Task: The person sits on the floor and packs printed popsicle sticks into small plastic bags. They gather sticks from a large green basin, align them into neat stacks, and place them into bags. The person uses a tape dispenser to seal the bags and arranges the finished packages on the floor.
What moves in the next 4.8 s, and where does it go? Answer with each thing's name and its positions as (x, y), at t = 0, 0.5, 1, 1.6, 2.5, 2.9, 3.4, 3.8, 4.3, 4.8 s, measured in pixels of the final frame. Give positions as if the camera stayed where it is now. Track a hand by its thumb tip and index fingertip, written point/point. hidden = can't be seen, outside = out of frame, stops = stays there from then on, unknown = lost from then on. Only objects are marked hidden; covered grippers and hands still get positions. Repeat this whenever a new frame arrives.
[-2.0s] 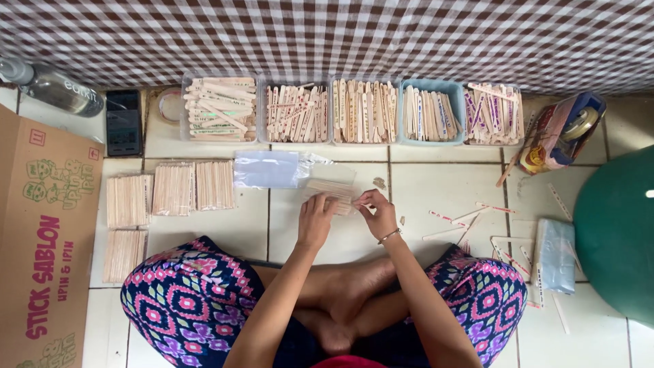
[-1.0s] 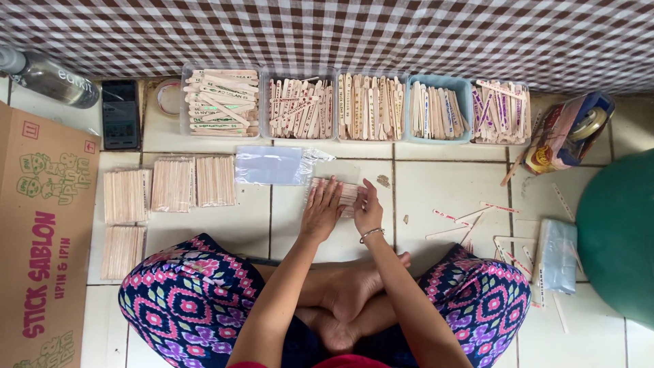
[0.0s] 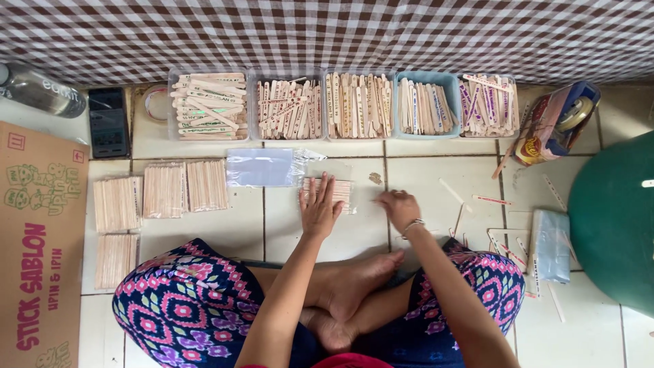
stack of popsicle sticks: (328, 194) (326, 193) (326, 194) (326, 194) (327, 194) (367, 198) (395, 228) (389, 224) (377, 198) (350, 198)
clear plastic bag: (331, 195) (328, 194) (328, 195) (328, 195) (329, 195) (367, 198) (395, 228) (389, 224) (377, 198) (353, 201)
red-printed popsicle stick: (376, 200) (352, 204) (349, 202) (349, 206) (345, 207) hidden hidden hidden (429, 205) (393, 214)
left hand: (342, 202)/(335, 179) (341, 206)/(333, 178) (341, 206)/(333, 179) (338, 205)/(335, 179) (339, 205)/(335, 179) (371, 213)/(351, 187) (387, 220)/(386, 222) (390, 222)/(385, 213) (380, 205)/(379, 207) (358, 205)/(360, 185)
right hand: (381, 204)/(380, 203) (354, 204)/(354, 202) (356, 202)/(353, 203) (359, 208)/(358, 208) (351, 210)/(350, 206) (381, 211)/(383, 191) (407, 228)/(407, 227) (399, 227)/(403, 216) (417, 214)/(416, 204) (397, 219)/(397, 215)

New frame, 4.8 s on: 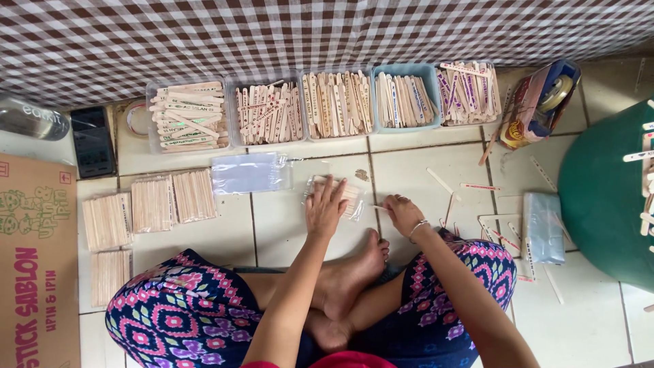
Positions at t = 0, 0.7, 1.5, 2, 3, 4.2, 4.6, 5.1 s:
stack of popsicle sticks: (336, 195) (334, 196) (334, 196) (335, 198) (356, 195) (355, 196) (345, 202) (347, 172)
clear plastic bag: (339, 198) (335, 199) (336, 198) (335, 199) (351, 195) (354, 197) (344, 202) (344, 172)
red-printed popsicle stick: (379, 208) (359, 209) (355, 208) (363, 209) hidden hidden hidden hidden
left hand: (345, 201)/(345, 182) (344, 206)/(341, 179) (345, 209)/(343, 184) (339, 205)/(343, 182) (368, 214)/(343, 176) (359, 203)/(359, 199) (350, 214)/(352, 205) (343, 182)/(338, 169)
right hand: (387, 212)/(386, 208) (362, 211)/(361, 207) (360, 209)/(361, 208) (370, 210)/(369, 209) (361, 193)/(363, 191) (367, 202)/(367, 193) (357, 202)/(353, 198) (368, 186)/(378, 159)

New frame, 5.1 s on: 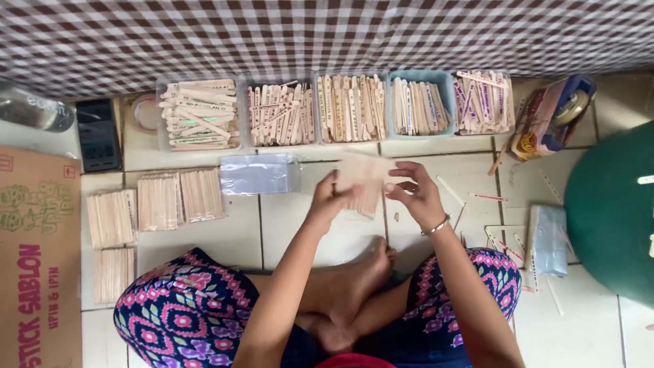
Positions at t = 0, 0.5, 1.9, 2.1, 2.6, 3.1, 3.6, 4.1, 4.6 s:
stack of popsicle sticks: (363, 182) (345, 187) (338, 207) (343, 206) (344, 198) (354, 205) (376, 207) (367, 191) (347, 198)
clear plastic bag: (363, 184) (351, 191) (346, 210) (349, 209) (362, 203) (449, 214) stops
clear plastic bag: hidden (297, 173) (301, 170) (298, 169) (314, 181) (319, 205) (348, 243) (338, 203) (317, 187)
left hand: (360, 192)/(354, 179) (348, 186)/(336, 179) (303, 177)/(303, 182) (311, 176)/(306, 175) (362, 214)/(363, 192) (349, 231)/(350, 190) (375, 207)/(371, 186) (345, 186)/(343, 186) (315, 181)/(314, 182)
right hand: (384, 198)/(395, 170) (379, 205)/(379, 206) (363, 220)/(365, 220) (369, 217)/(371, 216) (372, 208)/(374, 207) (383, 213)/(386, 199) (393, 205)/(389, 183) (384, 203)/(388, 191) (354, 208)/(359, 208)

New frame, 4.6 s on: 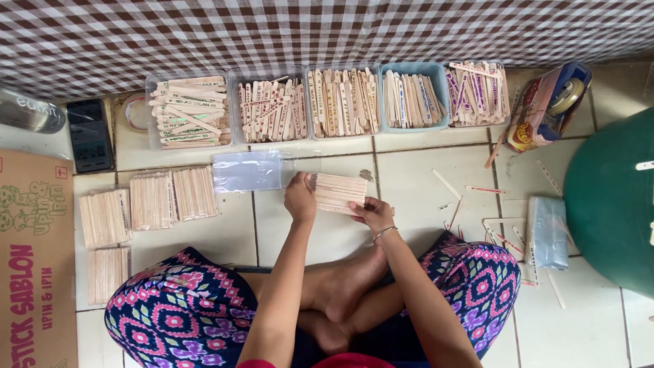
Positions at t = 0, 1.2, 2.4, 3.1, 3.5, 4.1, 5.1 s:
stack of popsicle sticks: (340, 193) (351, 195) (354, 195) (347, 188) (346, 191) (352, 189) (342, 192)
clear plastic bag: (445, 206) (445, 206) (439, 197) (546, 278) outside hidden hidden
left hand: (308, 178)/(308, 178) (357, 217)/(352, 181) (355, 215)/(351, 182) (339, 207)/(344, 173) (336, 213)/(343, 175) (337, 214)/(346, 170) (335, 220)/(336, 173)
right hand: (347, 203)/(353, 203) (372, 196)/(374, 192) (433, 204)/(434, 199) (534, 280)/(535, 279) outside (367, 193)/(370, 183) (358, 198)/(360, 175)

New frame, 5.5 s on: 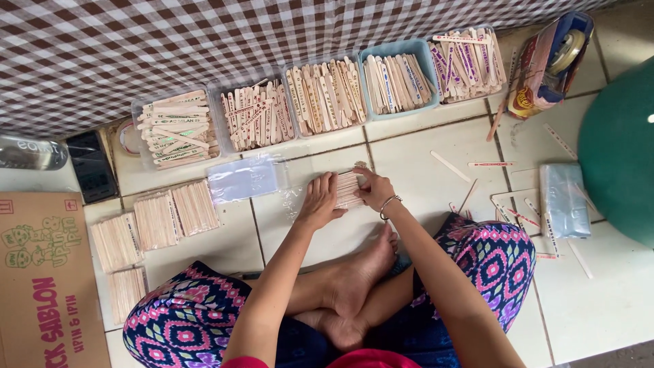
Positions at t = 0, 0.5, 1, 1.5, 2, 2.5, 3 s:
stack of popsicle sticks: (343, 190) (338, 190) (342, 193) (322, 196) (312, 197) (317, 196) (318, 191)
clear plastic bag: (299, 198) (296, 195) (298, 198) (307, 198) (306, 198) (317, 196) (318, 192)
plain popsicle stick: (451, 167) (451, 167) (451, 167) (451, 167) (451, 167) (451, 167) (355, 196)
left hand: (344, 212)/(336, 174) (336, 215)/(328, 173) (335, 217)/(331, 176) (339, 215)/(334, 177) (334, 207)/(322, 184) (326, 202)/(324, 181) (329, 200)/(323, 177)
right hand: (356, 193)/(352, 172) (351, 201)/(346, 173) (360, 210)/(354, 176) (344, 210)/(338, 176) (343, 198)/(344, 179) (403, 172)/(401, 160) (366, 196)/(359, 193)

